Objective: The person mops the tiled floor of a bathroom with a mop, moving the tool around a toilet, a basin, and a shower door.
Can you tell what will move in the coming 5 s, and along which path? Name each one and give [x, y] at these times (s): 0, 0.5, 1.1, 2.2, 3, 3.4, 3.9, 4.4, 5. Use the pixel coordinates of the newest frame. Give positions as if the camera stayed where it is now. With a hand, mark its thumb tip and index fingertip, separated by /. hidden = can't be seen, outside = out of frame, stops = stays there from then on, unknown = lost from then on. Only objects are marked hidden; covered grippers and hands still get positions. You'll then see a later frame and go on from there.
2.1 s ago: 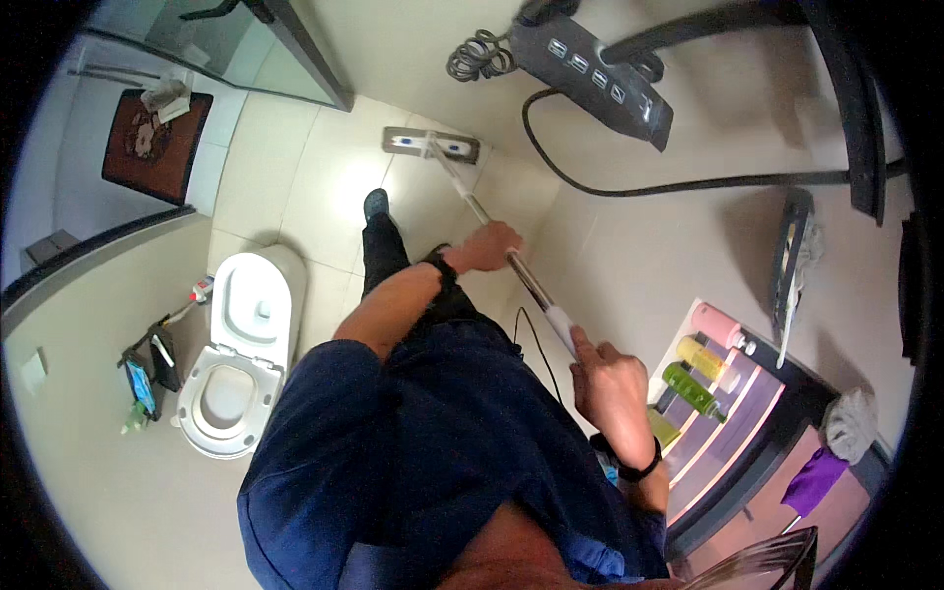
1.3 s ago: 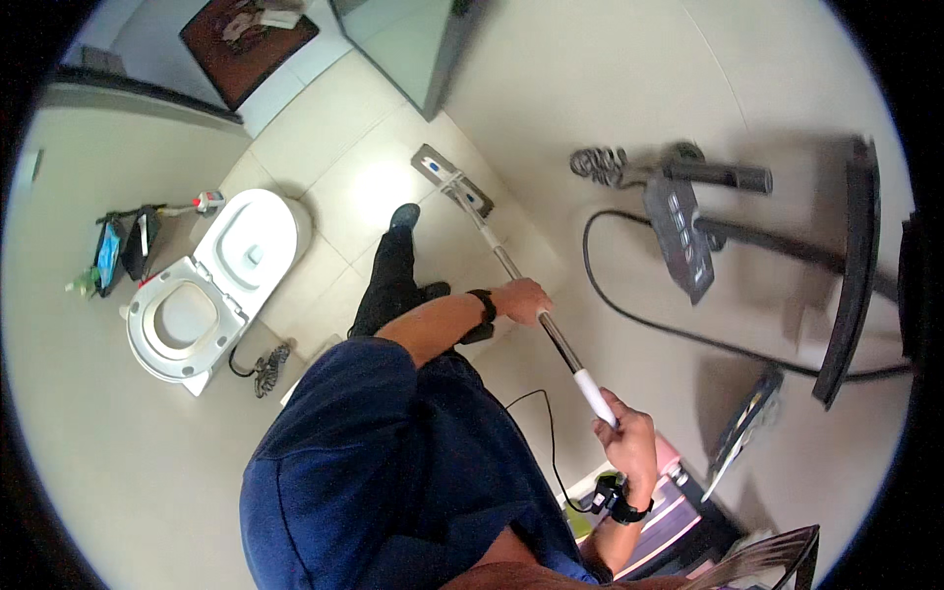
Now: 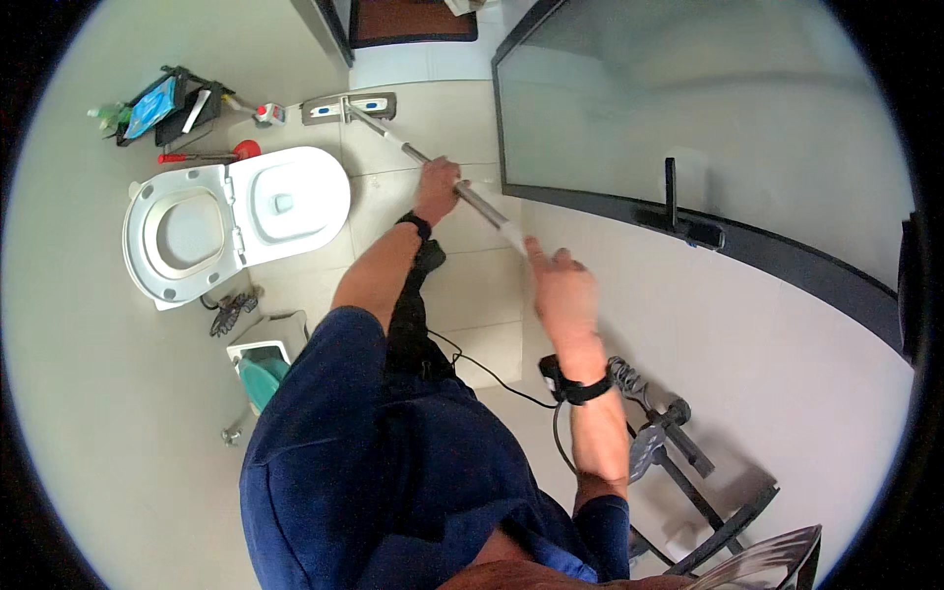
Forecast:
flat mop with white and silver handle: [417, 155] [499, 164] [444, 147] [426, 142] [510, 135] [436, 146] [348, 152] [360, 152] [547, 180]
left hand: [467, 180]/[456, 175] [526, 204]/[532, 190] [465, 185]/[470, 175] [401, 143]/[410, 135] [522, 173]/[524, 168] [410, 155]/[414, 145] [345, 152]/[341, 146] [357, 159]/[357, 151] [522, 188]/[523, 178]
right hand: [542, 272]/[529, 242] [608, 305]/[599, 275] [571, 273]/[564, 239] [503, 210]/[501, 193] [657, 233]/[645, 198] [545, 189]/[528, 151] [410, 187]/[396, 166] [451, 192]/[426, 156] [668, 245]/[655, 212]

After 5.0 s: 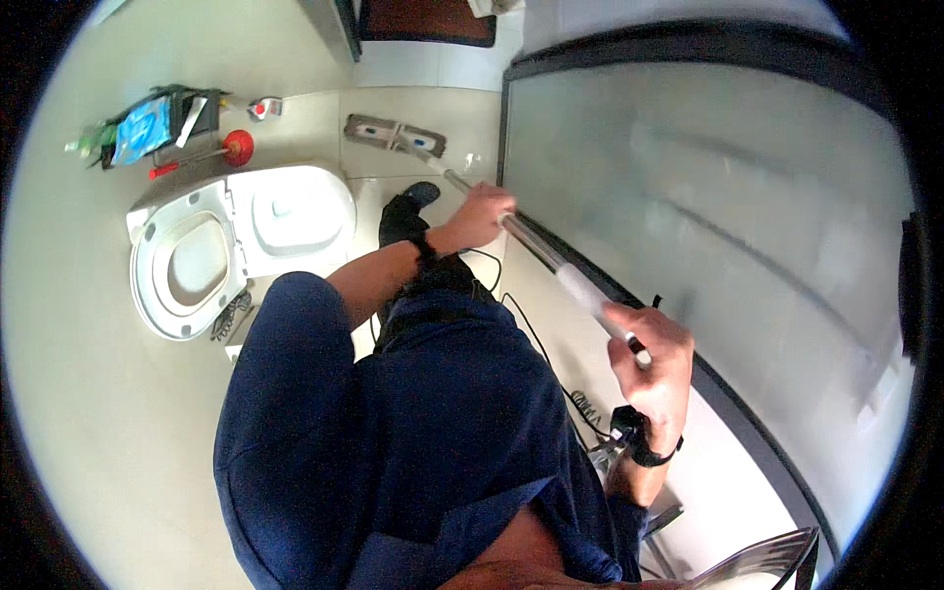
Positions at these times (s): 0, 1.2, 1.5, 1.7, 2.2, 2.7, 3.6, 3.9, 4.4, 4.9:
flat mop with white and silver handle: [519, 233] [461, 339] [467, 379] [459, 367] [444, 268] [462, 373] [451, 387] [431, 388] [400, 375] [335, 378]
left hand: [503, 219]/[503, 208] [465, 364]/[473, 357] [468, 415]/[474, 408] [459, 396]/[461, 390] [451, 299]/[452, 294] [452, 415]/[455, 408] [462, 405]/[464, 397] [451, 395]/[453, 392] [400, 340]/[409, 341] [364, 336]/[371, 337]
right hand: [618, 341]/[611, 309] [502, 466]/[510, 446] [501, 507]/[508, 489] [486, 488]/[495, 472] [469, 415]/[483, 397] [471, 505]/[482, 491] [495, 495]/[502, 477] [495, 490]/[496, 471] [484, 475]/[484, 455] [430, 491]/[419, 467]

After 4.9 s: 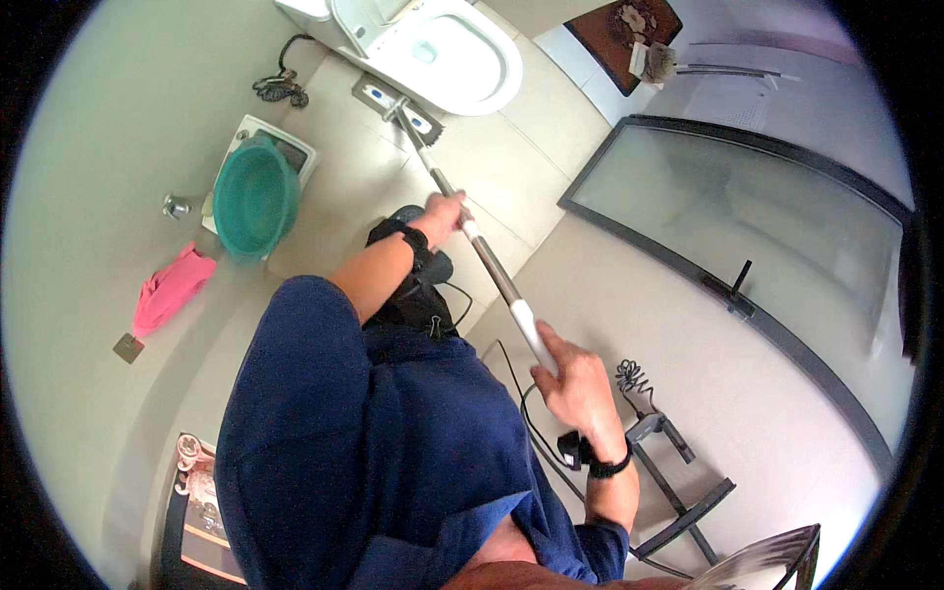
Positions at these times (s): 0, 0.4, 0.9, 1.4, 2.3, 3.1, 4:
flat mop with white and silver handle: [444, 186] [410, 190] [395, 195] [446, 228] [480, 207] [413, 61] [390, 61]
left hand: [462, 191]/[460, 200] [404, 139]/[403, 146] [391, 144]/[394, 150] [474, 229]/[476, 236] [443, 179]/[445, 186] [382, 83]/[383, 86] [374, 72]/[380, 73]
right hand: [541, 371]/[546, 326] [466, 315]/[467, 259] [441, 336]/[437, 272] [578, 412]/[572, 375] [602, 321]/[593, 284] [566, 7]/outside outside

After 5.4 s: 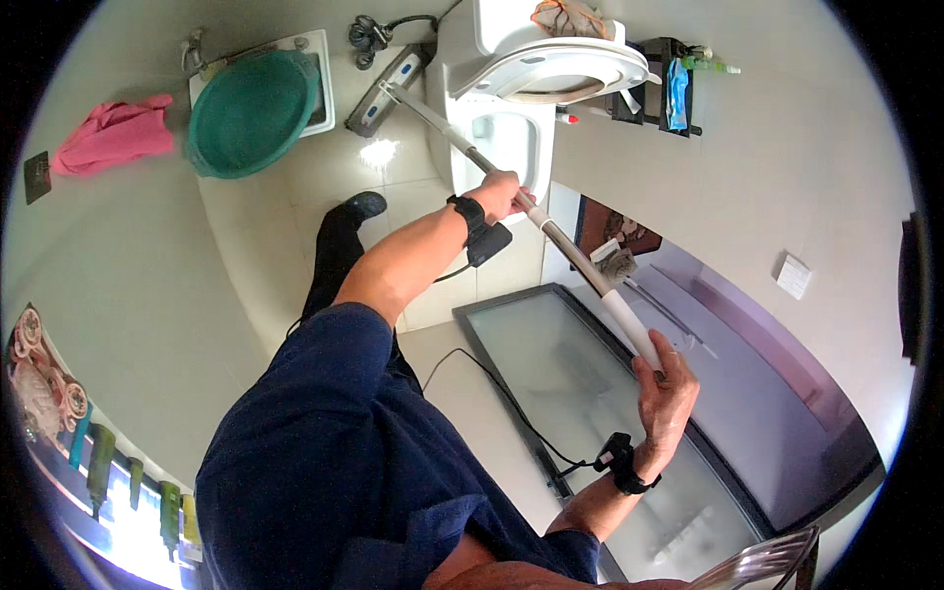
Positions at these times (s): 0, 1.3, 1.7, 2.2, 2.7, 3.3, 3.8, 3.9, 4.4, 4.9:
flat mop with white and silver handle: [484, 164] [451, 297] [389, 322] [406, 325] [393, 333] [408, 350] [468, 365] [462, 358] [383, 326] [394, 283]
left hand: [515, 176]/[519, 177] [472, 281]/[473, 284] [378, 267]/[382, 276] [431, 318]/[431, 331] [422, 335]/[423, 347] [396, 294]/[399, 307] [482, 357]/[478, 366] [477, 347]/[474, 356] [374, 265]/[379, 278] [385, 223]/[394, 233]
right hand: [641, 358]/[657, 330] [560, 449]/[564, 430] [499, 430]/[496, 412] [494, 489]/[504, 470] [484, 498]/[491, 476] [482, 461]/[488, 444] [521, 501]/[531, 484] [523, 495]/[532, 477] [491, 438]/[481, 419] [517, 400]/[507, 377]

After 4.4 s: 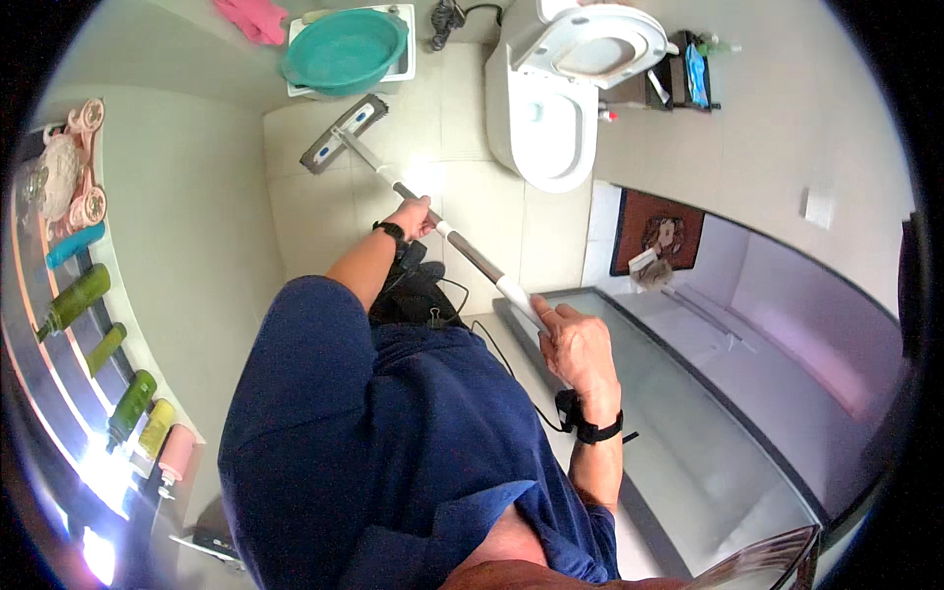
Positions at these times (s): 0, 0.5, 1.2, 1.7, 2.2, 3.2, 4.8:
flat mop with white and silver handle: [440, 224] [458, 178] [508, 169] [567, 167] [526, 202] [441, 171] [557, 215]
left hand: [432, 195]/[434, 208] [449, 154]/[456, 165] [533, 164]/[537, 172] [531, 136]/[533, 144] [554, 226]/[552, 226] [488, 163]/[489, 175] [599, 205]/[603, 207]
right hand: [550, 329]/[541, 299] [585, 255]/[575, 221] [674, 281]/[672, 253] [677, 250]/[673, 223] [679, 318]/[669, 292] [616, 227]/[596, 196] [721, 274]/[707, 253]

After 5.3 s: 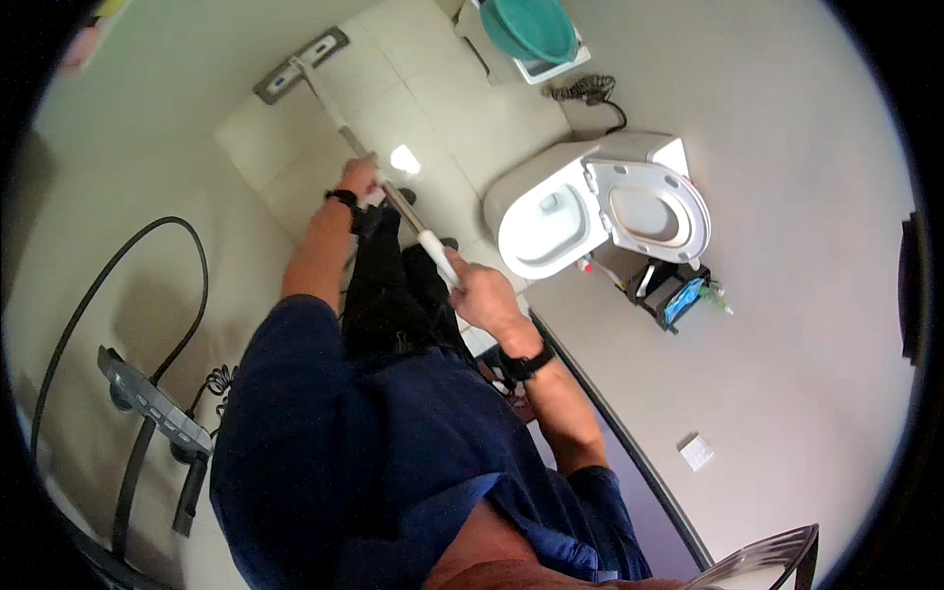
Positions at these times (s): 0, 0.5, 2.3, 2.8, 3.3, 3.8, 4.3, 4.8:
flat mop with white and silver handle: [386, 187] [466, 261] [523, 313] [389, 223] [289, 234] [439, 293] [367, 266] [337, 246]
left hand: [376, 151]/[378, 165] [497, 304]/[498, 303] [545, 325]/[541, 334] [417, 233]/[415, 236] [329, 234]/[324, 236] [476, 268]/[482, 269] [393, 223]/[395, 222] [374, 222]/[382, 225]
right hand: [462, 287]/[452, 247] [566, 431]/[568, 399] [605, 446]/[604, 421] [498, 346]/[490, 312] [377, 352]/[366, 310] [584, 371]/[558, 353] [511, 336]/[484, 324] [500, 322]/[484, 288]

